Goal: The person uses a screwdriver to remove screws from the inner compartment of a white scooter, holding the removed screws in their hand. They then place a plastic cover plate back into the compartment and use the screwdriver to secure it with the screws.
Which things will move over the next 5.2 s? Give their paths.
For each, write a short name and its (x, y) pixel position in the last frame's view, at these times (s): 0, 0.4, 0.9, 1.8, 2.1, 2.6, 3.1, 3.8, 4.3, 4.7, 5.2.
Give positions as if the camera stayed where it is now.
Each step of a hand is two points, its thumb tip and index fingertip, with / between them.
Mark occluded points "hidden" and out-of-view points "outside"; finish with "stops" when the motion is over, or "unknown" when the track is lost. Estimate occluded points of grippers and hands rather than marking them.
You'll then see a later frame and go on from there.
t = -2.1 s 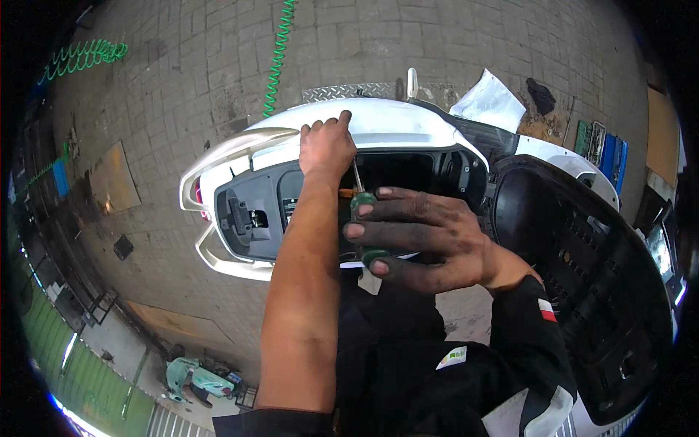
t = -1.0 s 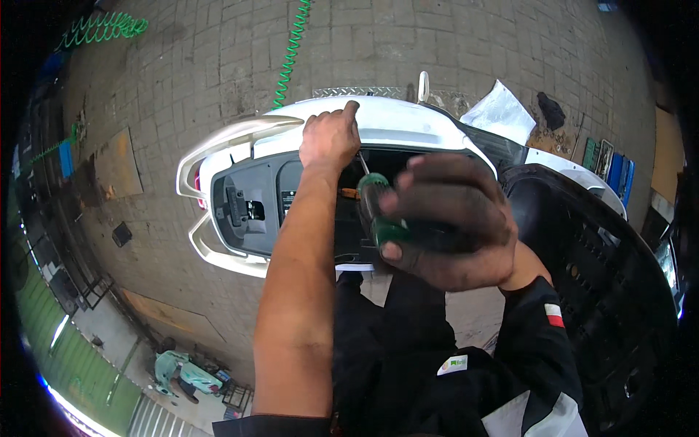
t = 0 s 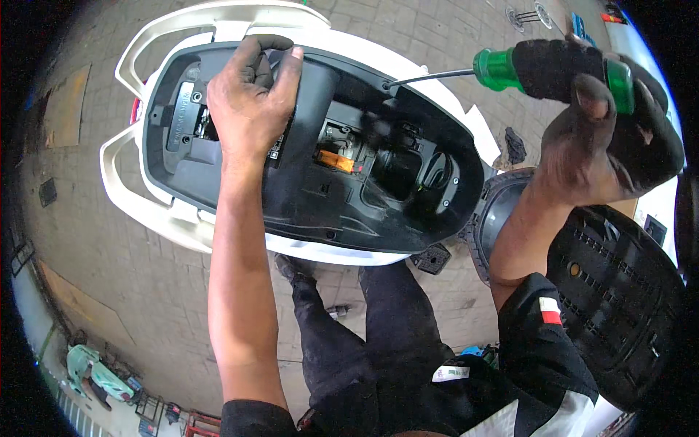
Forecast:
green and black screwdriver: (519, 69) (533, 66) (526, 53) (515, 33) (514, 31) (515, 27) (466, 37) (544, 120) (546, 121) (488, 207) (431, 217)
small metal screw: (387, 85) (396, 84) (417, 81) (398, 83) (393, 84) (390, 85) hidden hidden (394, 86) (391, 84) hidden
left hand: (297, 53)/(283, 49) (318, 73)/(303, 58) (317, 74)/(301, 58) (412, 90)/(399, 56) (364, 38)/(371, 34) outside (192, 8)/outside (364, 84)/(379, 46) (370, 85)/(384, 49) (374, 86)/(385, 54) (368, 88)/(384, 72)
right hand: (598, 98)/(635, 98) (623, 111)/(634, 84) unknown

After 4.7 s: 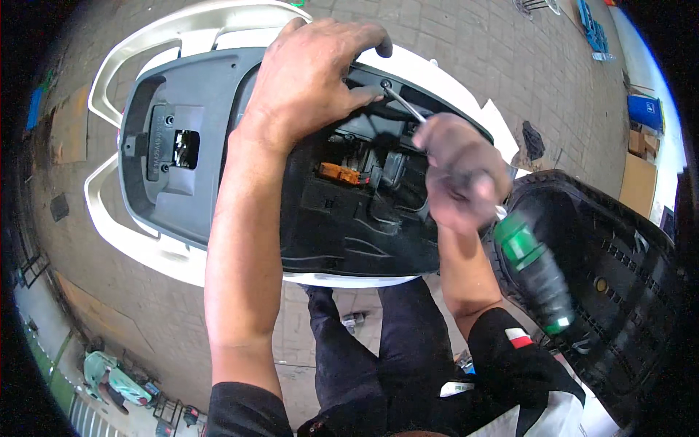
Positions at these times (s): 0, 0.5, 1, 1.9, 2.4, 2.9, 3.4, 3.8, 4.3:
green and black screwdriver: (513, 238) (445, 244) (462, 238) (536, 250) (552, 227) (542, 216) (536, 226) (535, 248) (522, 241)
left hand: (371, 87)/(379, 48) (364, 91)/(382, 70) (348, 85)/(384, 62) (392, 149)/(369, 119) (480, 181)/(476, 181) (469, 164)/(464, 161) (459, 177)/(453, 172) (456, 152)/(467, 149) (363, 135)/(418, 113)
right hand: (473, 180)/(450, 176) (414, 161)/(396, 152) (407, 168)/(402, 165) (490, 194)/(476, 186) (473, 194)/(479, 186) (453, 175)/(467, 174) (454, 179)/(468, 175) (477, 207)/(464, 199) (414, 197)/(436, 177)

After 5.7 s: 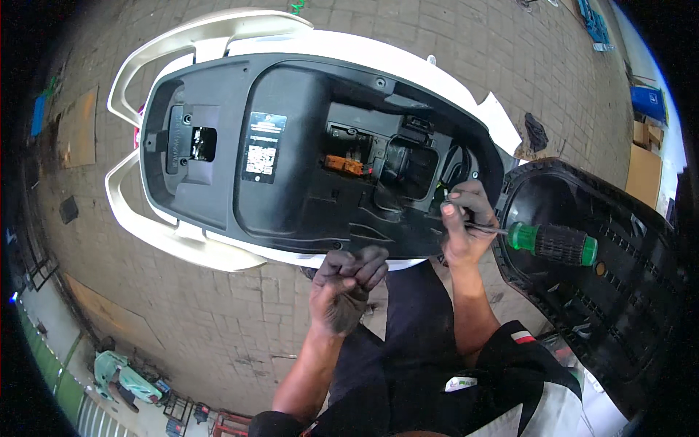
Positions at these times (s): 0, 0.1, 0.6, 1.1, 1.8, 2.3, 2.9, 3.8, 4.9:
green and black screwdriver: (526, 237) (529, 236) (515, 212) (484, 215) (473, 205) (469, 205) (452, 172) (434, 174) (427, 156)
left hand: (348, 284)/(346, 265) (341, 294)/(338, 274) (365, 202)/(363, 182) (326, 152)/(322, 148) (329, 155)/(313, 148) (321, 156)/(309, 147) (349, 167)/(356, 165) (320, 160)/(320, 150) (340, 172)/(311, 141)
right hand: (442, 204)/(448, 202) (447, 200)/(454, 198) (447, 205)/(455, 200) (438, 207)/(445, 200) (434, 203)/(440, 198) (432, 206)/(435, 200) (417, 191)/(420, 183) (416, 192)/(418, 185) (404, 181)/(407, 170)

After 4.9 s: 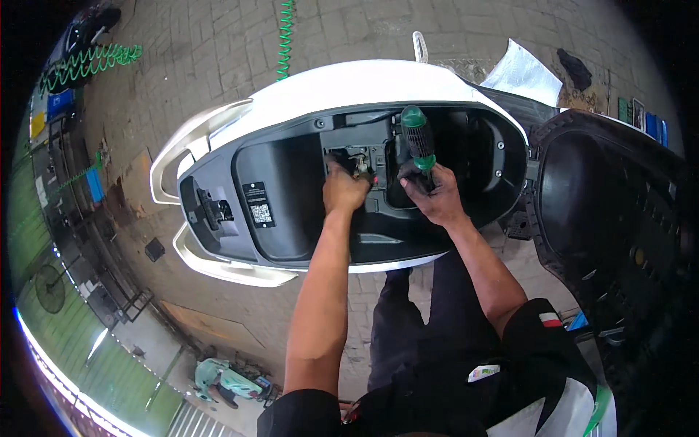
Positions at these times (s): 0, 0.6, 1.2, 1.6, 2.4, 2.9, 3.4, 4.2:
green and black screwdriver: (422, 153) (425, 156) (415, 164) (415, 167) (413, 172) (431, 163) (371, 92) (318, 103)
left hand: (361, 181)/(330, 159) (362, 175)/(349, 167) (356, 166)/(352, 165) (353, 167)/(352, 169) (351, 162)/(356, 168) (351, 171)/(341, 180) (336, 173)/(336, 172) (349, 160)/(356, 168)
right hand: (404, 183)/(405, 173) (411, 184)/(413, 174) (405, 190)/(406, 182) (409, 194)/(410, 184) (407, 194)/(408, 186) (419, 191)/(421, 183) (350, 140)/(351, 124) (340, 127)/(345, 117)

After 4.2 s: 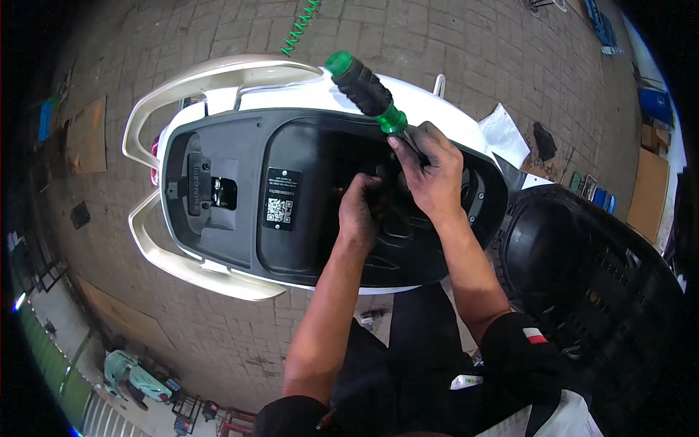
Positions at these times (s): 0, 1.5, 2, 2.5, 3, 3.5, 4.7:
green and black screwdriver: (380, 109) (548, 107) (548, 109) (527, 160) (524, 187) (434, 283) (459, 263)
small metal screw: hidden (382, 137) (386, 135) (382, 138) (380, 139) (362, 148) (342, 151)
left hand: (373, 176)/(377, 186) (378, 109)/(399, 106) (385, 119)/(399, 114) (383, 120)/(401, 117) (381, 128)/(404, 120) (385, 126)/(405, 114) (383, 129)/(397, 105)
right hand: (395, 142)/(403, 135) (613, 183)/(531, 44) (614, 182)/(529, 56) (581, 262)/(515, 95) (473, 216)/(605, 131) (419, 417)/(443, 426) (455, 385)/(486, 417)

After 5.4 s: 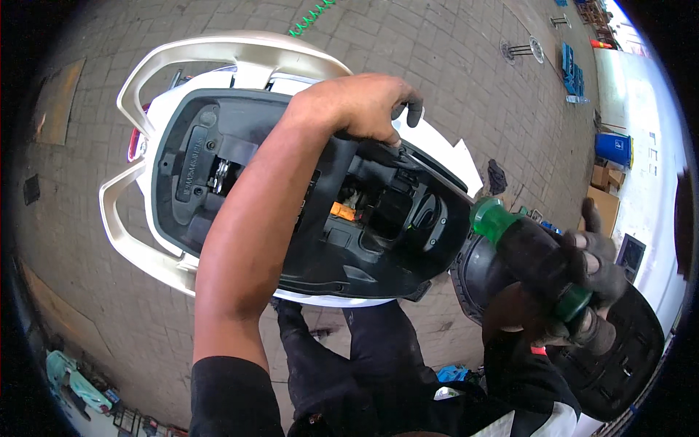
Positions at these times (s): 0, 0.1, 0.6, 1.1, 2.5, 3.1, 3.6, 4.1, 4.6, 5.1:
green and black screwdriver: (508, 235) (511, 227) (519, 199) (528, 176) (546, 147) (551, 160) (547, 159) (551, 170) (539, 185) (540, 216)
small metal screw: (403, 151) (397, 150) (399, 151) (409, 152) (431, 160) (471, 200) (475, 224) (472, 223) (458, 221) (461, 229)
left hand: (395, 143)/(406, 116) (390, 143)/(399, 115) (387, 143)/(397, 116) (391, 145)/(399, 117) (405, 125)/(385, 106) (90, 209)/(99, 214) (137, 180)/(128, 209) (135, 180)/(128, 206) stops
right hand: (527, 351)/(592, 304) (504, 329)/(575, 309) (591, 268)/(622, 208) (594, 234)/(619, 196) (579, 155)/(620, 144) (568, 161)/(597, 151) (555, 165)/(594, 148) (556, 162)/(587, 155) (549, 181)/(583, 169) (589, 247)/(593, 192)

